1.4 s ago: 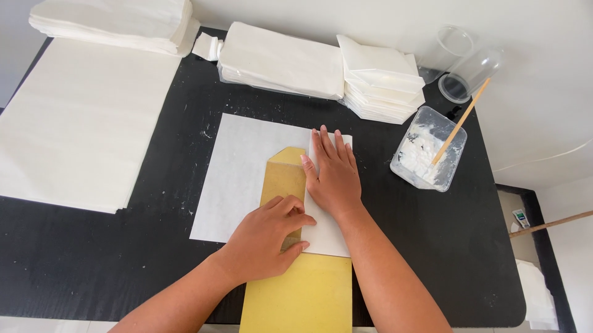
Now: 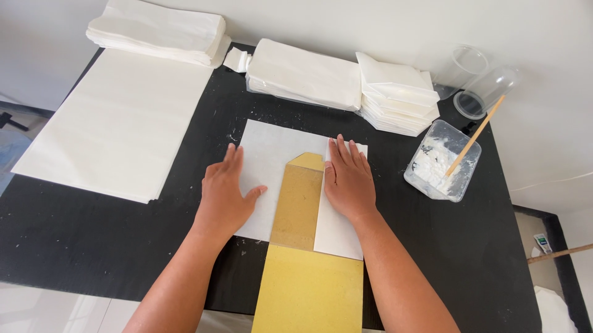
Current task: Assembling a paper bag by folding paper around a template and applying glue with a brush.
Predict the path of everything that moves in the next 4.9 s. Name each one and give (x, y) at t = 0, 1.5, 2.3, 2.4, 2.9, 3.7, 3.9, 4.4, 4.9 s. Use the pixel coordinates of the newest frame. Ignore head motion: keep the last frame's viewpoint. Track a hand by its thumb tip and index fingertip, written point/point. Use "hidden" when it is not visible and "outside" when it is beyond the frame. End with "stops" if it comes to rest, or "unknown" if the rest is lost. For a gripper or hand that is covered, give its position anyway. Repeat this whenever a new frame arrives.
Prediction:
left hand: (261, 188)/(239, 151) (259, 144)/(241, 120) (260, 131)/(251, 125) (264, 133)/(255, 130) (279, 171)/(279, 138) (238, 207)/(223, 177) (242, 205)/(227, 175) (249, 203)/(233, 175) (260, 247)/(261, 196)

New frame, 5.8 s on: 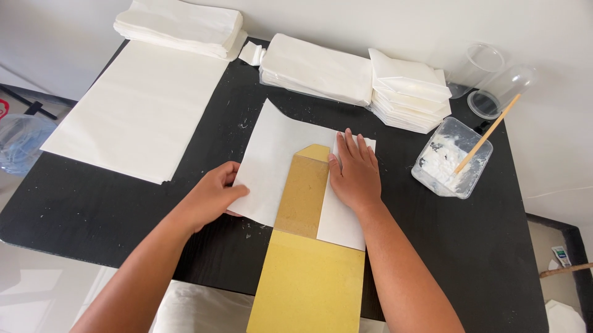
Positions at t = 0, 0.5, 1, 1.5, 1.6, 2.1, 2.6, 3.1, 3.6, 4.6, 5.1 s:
white paper sheet: (283, 176) (286, 175) (322, 179) (332, 181) (332, 183) (336, 184) (329, 180) (325, 183) (331, 185) (365, 201) (365, 199)
left hand: (251, 192)/(252, 173) (288, 161)/(287, 173) (324, 183)/(317, 198) (326, 182)/(319, 200) (323, 187)/(319, 199) (333, 204)/(343, 180) (333, 204)/(328, 188) (328, 207)/(329, 185) (325, 201)/(328, 168) (357, 218)/(360, 183) (367, 222)/(368, 184)
right hand: (332, 156)/(338, 137) (335, 153)/(340, 135) (338, 156)/(341, 135) (342, 151)/(344, 134) (347, 147)/(347, 134) (359, 144)/(352, 131) (287, 164)/(290, 150) (277, 138)/(295, 121) (281, 316)/(285, 261) (379, 301)/(388, 290) (354, 265)/(362, 232)

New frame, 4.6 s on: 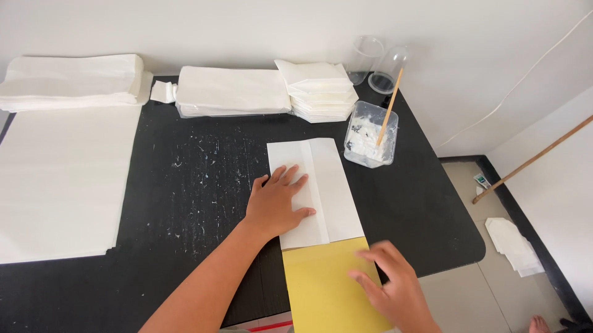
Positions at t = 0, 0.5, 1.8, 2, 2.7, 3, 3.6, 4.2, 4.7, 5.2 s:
white paper sheet: (314, 191) (314, 190) (311, 187) (312, 187) (310, 185) (312, 187) (312, 187) (317, 183) (313, 185) (279, 190)
left hand: (312, 208)/(305, 177) (322, 209)/(312, 176) (301, 185)/(277, 160) (298, 165)/(273, 143) (296, 219)/(279, 192) (280, 162)/(269, 143) (324, 233)/(288, 193) (289, 216)/(333, 192) (285, 239)/(267, 221) (328, 216)/(313, 195)
right hand: (352, 272)/(357, 259) (323, 250)/(320, 219) (325, 250)/(321, 217) stops

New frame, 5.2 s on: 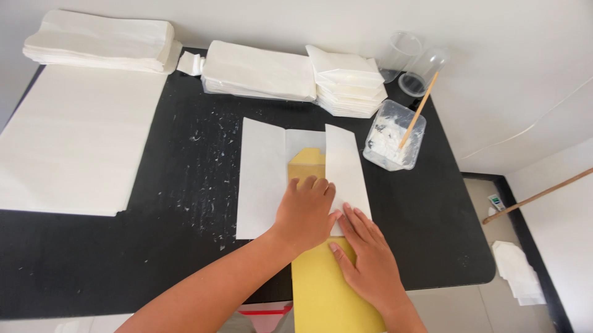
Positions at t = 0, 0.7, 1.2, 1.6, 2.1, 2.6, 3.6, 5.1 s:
wooden glue brush: (419, 111) (419, 111) (423, 110) (449, 100) (485, 98) (474, 104) (506, 111) (320, 161)
right hand: (332, 245)/(336, 212) (441, 113)/(441, 107) (438, 112)/(414, 110) (430, 118)/(439, 107) (447, 114)/(472, 103) (443, 116)/(451, 106) (475, 117)/(489, 108) (286, 178)/(291, 170)

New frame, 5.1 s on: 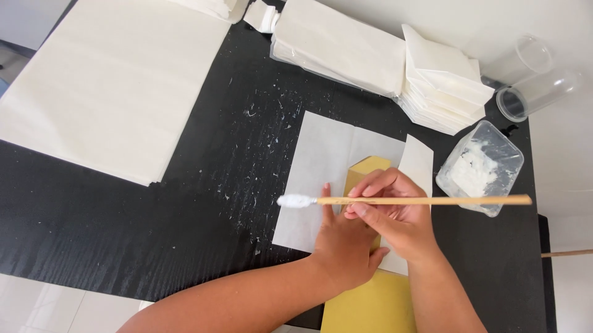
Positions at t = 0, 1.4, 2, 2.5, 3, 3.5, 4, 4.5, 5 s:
wooden glue brush: (408, 201) (414, 207) (403, 210) (403, 208) (404, 204) (401, 208) (402, 208) (402, 210) (390, 214)
left hand: (387, 248)/(383, 213) (380, 245)/(383, 203) (368, 243)/(373, 209) (349, 237)/(362, 210) (368, 242)/(372, 206) (331, 213)/(343, 204) (343, 230)/(352, 213) (332, 206)/(331, 187) (322, 238)/(324, 228)
right hand: (355, 207)/(365, 198) (344, 218)/(362, 199) (333, 219)/(349, 201) (336, 221)/(352, 203) (337, 216)/(352, 199) (334, 220)/(347, 203) (338, 217)/(351, 202) (337, 216)/(349, 201) (334, 218)/(344, 203)

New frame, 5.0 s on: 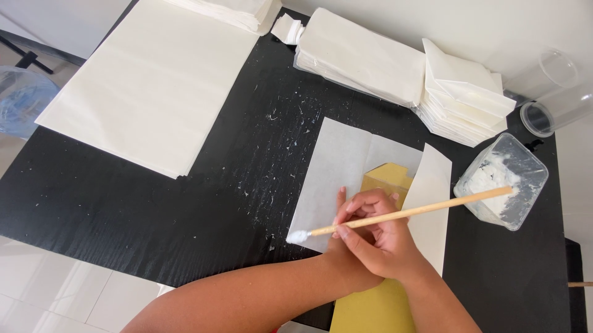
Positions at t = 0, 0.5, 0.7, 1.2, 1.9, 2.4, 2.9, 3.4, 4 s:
wooden glue brush: (402, 214) (412, 179) (411, 175) (417, 176) (423, 180) (418, 183) (411, 179) (408, 181) (420, 184)
left hand: (334, 236)/(337, 227) (391, 250)/(395, 200) (389, 249)/(391, 215) (391, 250)/(396, 208) (395, 252)/(399, 204) (400, 253)/(393, 226) (399, 254)/(395, 218) (397, 252)/(394, 213) (395, 253)/(398, 212)
right hand: (347, 215)/(357, 202) (354, 194)/(352, 197) (351, 192)/(349, 193) (354, 187)/(354, 189) (358, 181)/(359, 183) (364, 188)/(374, 190) (362, 184)/(369, 185) (354, 191)/(364, 191) (360, 183)/(369, 184)

